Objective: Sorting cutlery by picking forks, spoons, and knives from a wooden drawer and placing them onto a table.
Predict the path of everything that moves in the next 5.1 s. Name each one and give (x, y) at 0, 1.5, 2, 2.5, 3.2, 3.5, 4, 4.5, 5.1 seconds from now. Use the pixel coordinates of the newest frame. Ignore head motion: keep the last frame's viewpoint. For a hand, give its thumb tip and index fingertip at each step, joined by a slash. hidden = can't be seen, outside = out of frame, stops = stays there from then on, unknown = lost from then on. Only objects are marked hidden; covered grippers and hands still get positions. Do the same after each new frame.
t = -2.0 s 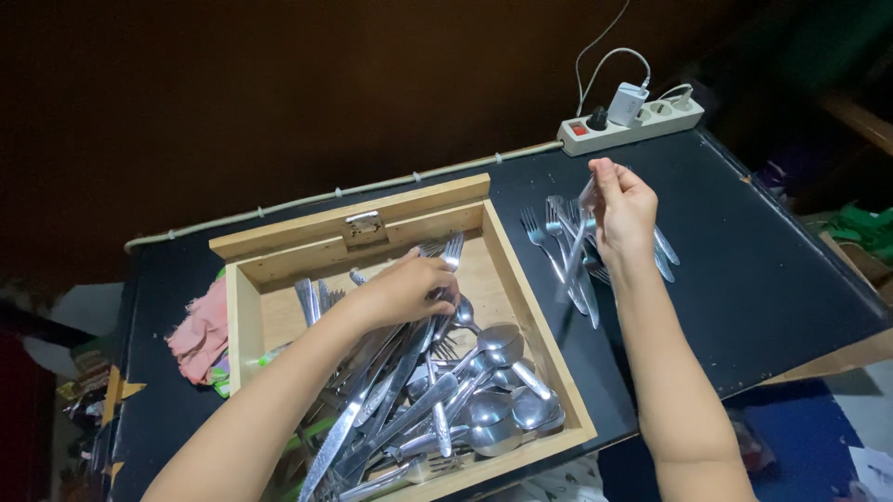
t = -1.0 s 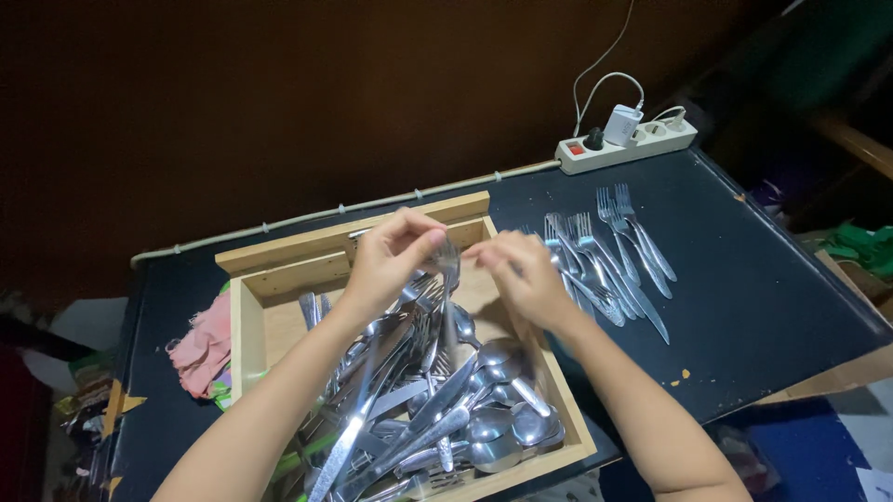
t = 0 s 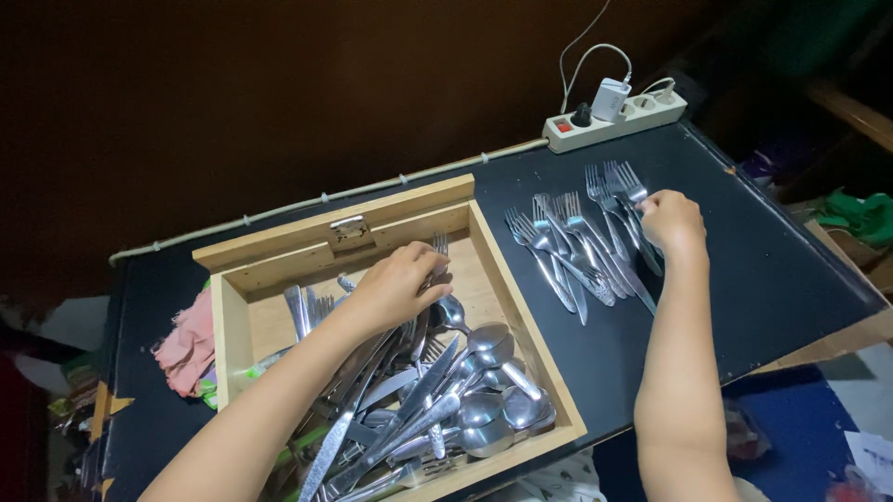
steel fork: hidden (430, 284) (495, 234) (614, 200) (604, 238) hidden hidden hidden hidden
steel spoon: (505, 358) (505, 358) (505, 358) (505, 358) (505, 358) (506, 371) (476, 366) (476, 328) (554, 217)
left hand: (449, 290)/(443, 266) (451, 287)/(433, 276) (445, 256)/(421, 266) (409, 268)/(390, 252) (477, 371)/(469, 327) (477, 371)/(468, 337) (462, 358)/(449, 335) (451, 330)/(438, 320) (460, 310)/(437, 313)
right hand: (645, 203)/(644, 205) (458, 277)/(468, 254) (515, 208)/(504, 216) (592, 182)/(615, 167) (581, 208)/(590, 201) (580, 205)/(589, 194) (525, 204)/(525, 198) (461, 304)/(459, 285) (532, 200)/(530, 209)

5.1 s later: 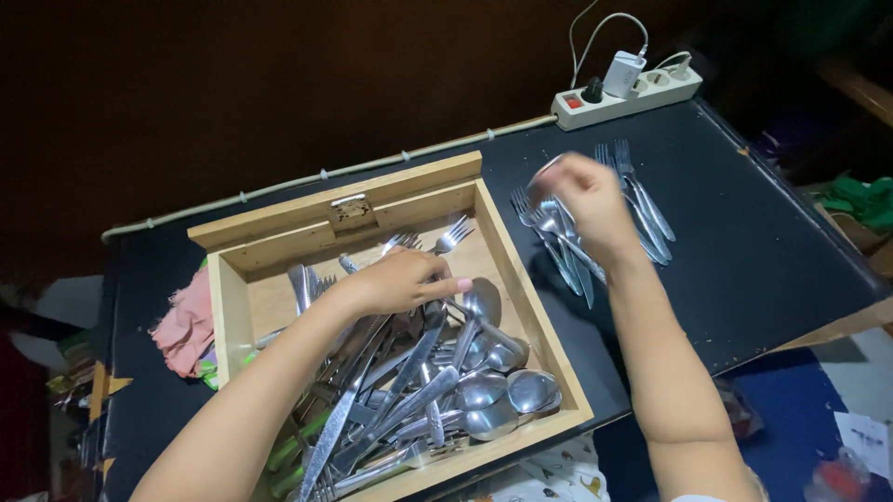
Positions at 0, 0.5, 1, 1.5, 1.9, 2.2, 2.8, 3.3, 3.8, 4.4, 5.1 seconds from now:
steel spoon: (565, 195) (584, 213) (578, 218) (569, 225) stops
steel spoon: hidden (418, 275) (439, 260) (456, 236) (639, 185) (622, 203) (609, 215) hidden hidden hidden hidden
steel spoon: hidden (480, 320) (480, 320) (480, 320) (480, 320) (480, 320) (479, 327) (458, 266) (515, 202) (628, 203) (642, 204)
steel spoon: hidden hidden hidden hidden hidden hidden hidden (457, 277) (462, 247) (434, 240) (434, 251)
left hand: (466, 290)/(442, 293) (420, 235)/(398, 232) (424, 211)/(410, 212) (436, 208)/(419, 171) (476, 306)/(466, 253) (475, 321)/(464, 274) (484, 333)/(469, 323) (462, 261)/(470, 250) (470, 252)/(469, 236) (449, 230)/(450, 224) (423, 211)/(455, 234)
right hand: (542, 178)/(540, 187) (568, 163)/(573, 174) (488, 229)/(472, 192) (492, 250)/(477, 195) (656, 185)/(650, 190) (630, 208)/(629, 208) (589, 186)/(587, 174) (469, 245)/(475, 235) (516, 197)/(494, 210) (630, 220)/(619, 189) (486, 235)/(478, 231)

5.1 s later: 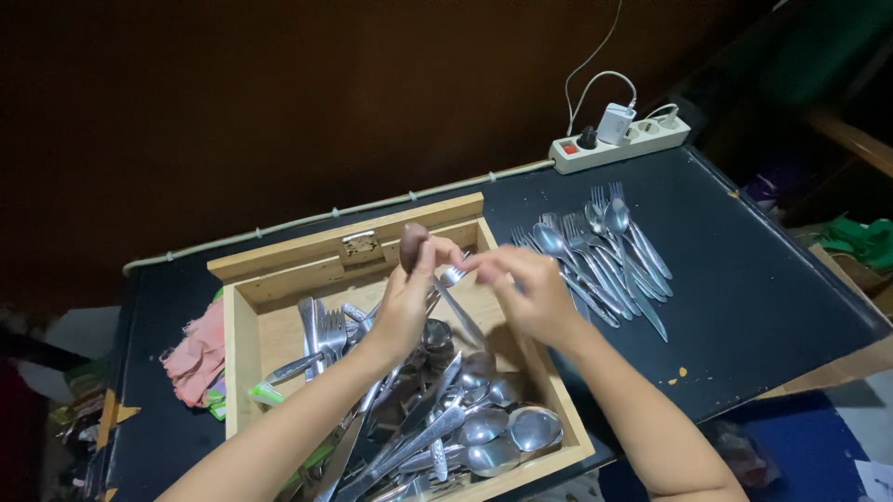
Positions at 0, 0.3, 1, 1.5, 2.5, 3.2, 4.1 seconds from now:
steel spoon: (435, 282) (461, 294) (617, 233) (615, 241) hidden hidden hidden
steel spoon: hidden hidden hidden hidden (455, 325) (486, 297) (606, 245)
steel spoon: hidden hidden hidden hidden (446, 337) (459, 321) (463, 314)
left hand: (425, 245)/(455, 266) (463, 279)/(481, 266) (471, 417)/(462, 350) (469, 399)/(453, 366) (467, 322)/(467, 315) (475, 322)/(475, 313) (474, 302)/(470, 309)
right hand: (485, 267)/(477, 264) (473, 291)/(466, 299) (608, 229)/(613, 232) (597, 233)/(611, 225) (470, 312)/(478, 295) (501, 264)/(493, 250) (599, 192)/(617, 163)

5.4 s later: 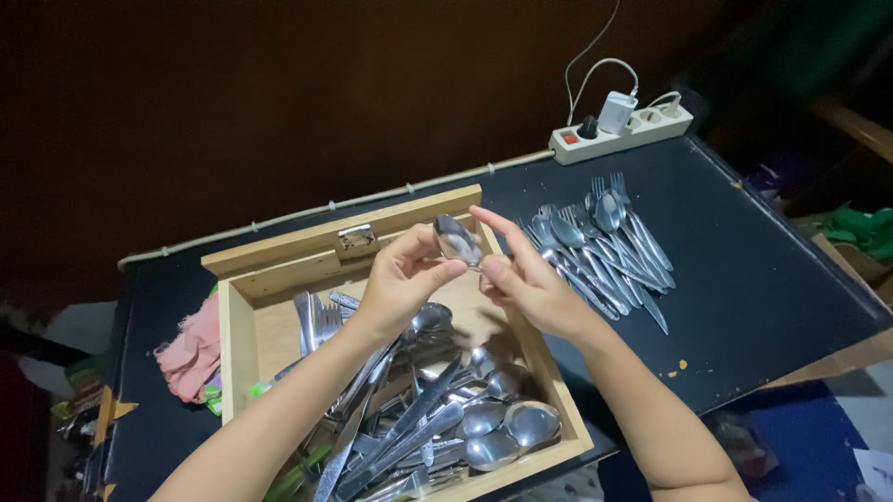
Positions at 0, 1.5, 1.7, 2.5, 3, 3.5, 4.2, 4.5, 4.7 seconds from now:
steel spoon: (477, 265) (652, 229) stops
steel spoon: hidden hidden (474, 412) (431, 334) (464, 289) (640, 208) (627, 236) hidden hidden
steel spoon: hidden hidden hidden hidden hidden hidden (470, 399) (456, 382) (454, 362)
left hand: (458, 265)/(458, 243) (468, 471)/(502, 406) (474, 476)/(500, 405) (451, 314)/(447, 294) (444, 255)/(463, 237) (498, 425)/(514, 341) (492, 409)/(505, 377) (477, 374)/(501, 359) (476, 335)/(493, 329)
right hand: (487, 268)/(477, 217) (637, 219)/(644, 206) (623, 212)/(628, 199) (493, 268)/(490, 258) (457, 306)/(457, 309) (638, 197)/(647, 204) (616, 209)/(623, 204) (575, 199)/(569, 193) (517, 231)/(505, 226)

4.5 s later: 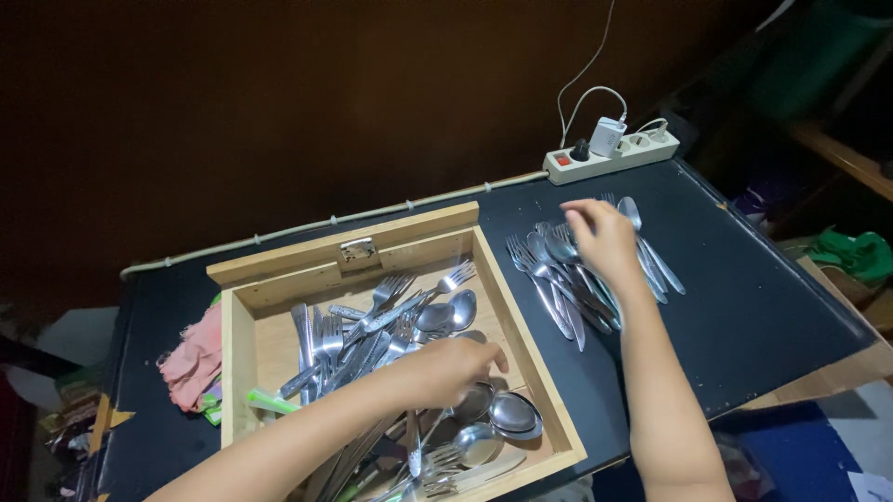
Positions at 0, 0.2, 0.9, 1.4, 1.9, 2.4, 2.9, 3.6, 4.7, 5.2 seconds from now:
steel spoon: (453, 390) (453, 370) (551, 214) (543, 291) (532, 282) hidden hidden (524, 287) hidden hidden
steel fork: (435, 290) (435, 290) hidden hidden hidden (429, 321) (447, 297) (574, 257) hidden hidden
left hand: (475, 382)/(498, 368) (475, 344)/(491, 337) (459, 279)/(462, 249) (459, 323)/(451, 286) (444, 322)/(442, 291) (430, 326)/(445, 311) (430, 310)/(449, 290) (446, 330)/(437, 295) (453, 304)/(447, 299) (455, 308)/(451, 303)
right hand: (571, 214)/(565, 207) (515, 243)/(504, 238) (548, 211)/(540, 212) (517, 280)/(530, 278) (520, 282)/(545, 272) (474, 275)/(475, 269) (472, 301)/(460, 286) (551, 210)/(546, 227) (460, 308)/(463, 297) (464, 311)/(473, 307)

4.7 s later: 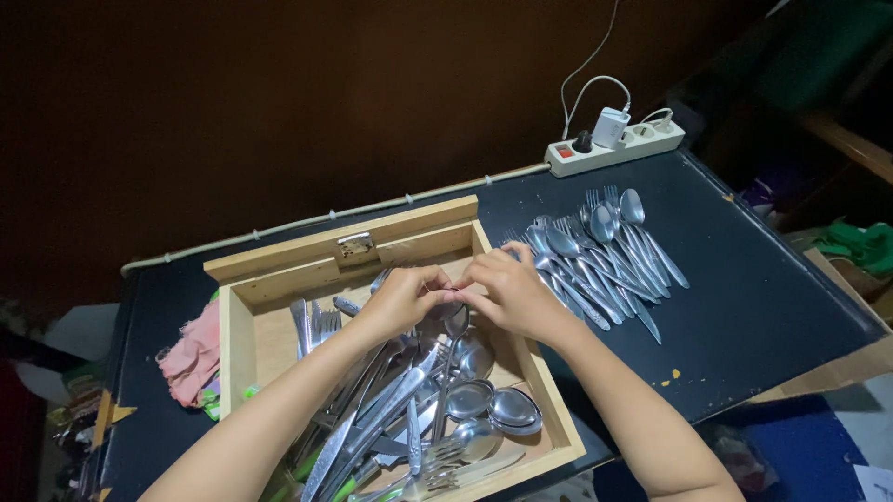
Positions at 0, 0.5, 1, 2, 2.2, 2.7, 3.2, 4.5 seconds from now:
steel spoon: (451, 349) (451, 353) (566, 257) hidden hidden hidden hidden hidden
steel spoon: (433, 328) (427, 335) (434, 324) (438, 275) (463, 289) (629, 209) (641, 229) (642, 235)
left hand: (452, 297)/(447, 292) (454, 301)/(450, 296) (452, 296)/(453, 297) (424, 259)/(422, 235) (446, 268)/(439, 236) (459, 445)/(485, 315) (454, 467)/(500, 374) (452, 305)/(445, 300)
right hand: (459, 301)/(462, 289) (463, 303)/(472, 299) (588, 191)/(579, 193) (473, 279)/(458, 265) (470, 313)/(454, 296) (628, 200)/(626, 197) (635, 232)/(630, 226) (445, 324)/(457, 290)

